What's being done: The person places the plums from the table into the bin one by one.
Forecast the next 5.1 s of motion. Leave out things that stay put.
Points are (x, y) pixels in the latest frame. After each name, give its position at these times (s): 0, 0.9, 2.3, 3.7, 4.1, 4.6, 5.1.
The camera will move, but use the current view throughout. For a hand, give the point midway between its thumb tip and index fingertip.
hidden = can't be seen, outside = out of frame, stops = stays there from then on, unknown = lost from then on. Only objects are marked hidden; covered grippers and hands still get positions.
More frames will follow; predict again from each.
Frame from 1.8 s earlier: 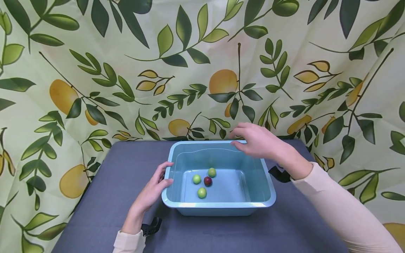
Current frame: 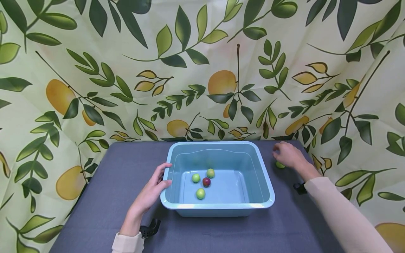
green plum: (280, 164) (281, 165) (281, 152) (266, 144) (255, 148) (241, 148) (227, 151)
right hand: (276, 153) (282, 168) (281, 155) (265, 148) (254, 152) (240, 153) (225, 156)

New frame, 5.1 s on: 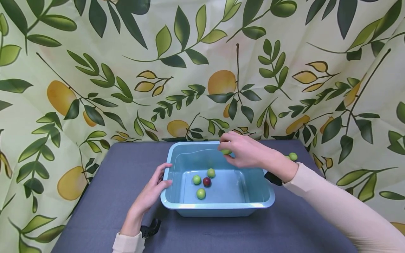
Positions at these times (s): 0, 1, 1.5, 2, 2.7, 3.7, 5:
green plum: (227, 150) (205, 153) (199, 158) (196, 171) (195, 178) (187, 194) (187, 194)
right hand: (225, 156) (203, 158) (198, 164) (195, 177) (194, 183) (194, 181) (213, 153)

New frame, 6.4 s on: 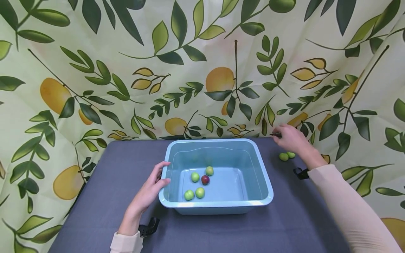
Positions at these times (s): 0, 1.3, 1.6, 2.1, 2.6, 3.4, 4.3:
green plum: (283, 157) (282, 156) (282, 161) (281, 160) (281, 153) (275, 141) (262, 138)
right hand: (276, 136) (284, 156) (285, 163) (283, 162) (282, 156) (275, 143) (261, 140)

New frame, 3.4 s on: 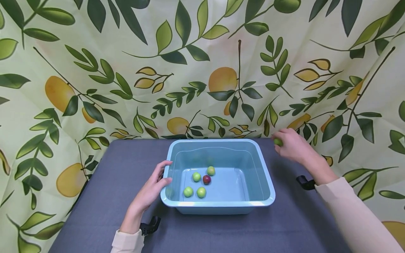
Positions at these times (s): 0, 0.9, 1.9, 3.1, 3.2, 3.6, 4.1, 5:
green plum: (278, 142) (265, 138) (235, 136) (208, 156) (207, 158) (204, 166) (205, 175) (212, 198)
right hand: (277, 143) (264, 141) (233, 140) (207, 161) (207, 163) (205, 172) (206, 180) (208, 170)

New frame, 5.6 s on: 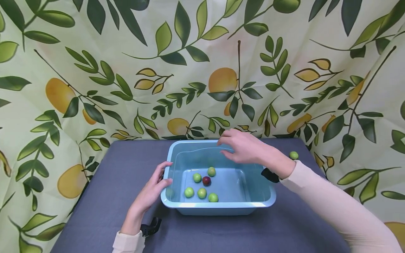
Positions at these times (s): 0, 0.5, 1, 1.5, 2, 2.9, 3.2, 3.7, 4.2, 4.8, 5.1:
green plum: (294, 155) (294, 155) (294, 155) (294, 155) (292, 154) (288, 152) (286, 150) (280, 146) (275, 139) (266, 134) (256, 136)
right hand: (223, 151) (254, 134) (277, 131) (288, 141) (292, 152) (290, 156) (287, 153) (282, 150) (276, 143) (266, 138) (257, 141)

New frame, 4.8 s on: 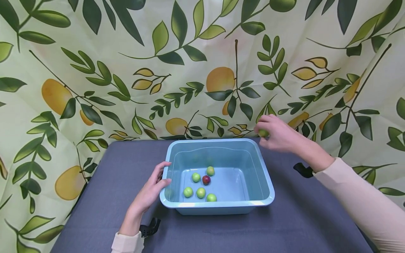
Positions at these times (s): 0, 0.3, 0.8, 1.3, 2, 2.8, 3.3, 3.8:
green plum: (263, 133) (254, 135) (239, 140) (221, 147) (203, 163) (202, 178) (206, 186) (210, 189)
right hand: (264, 137) (255, 140) (238, 146) (221, 153) (204, 170) (203, 184) (203, 185) (202, 182)

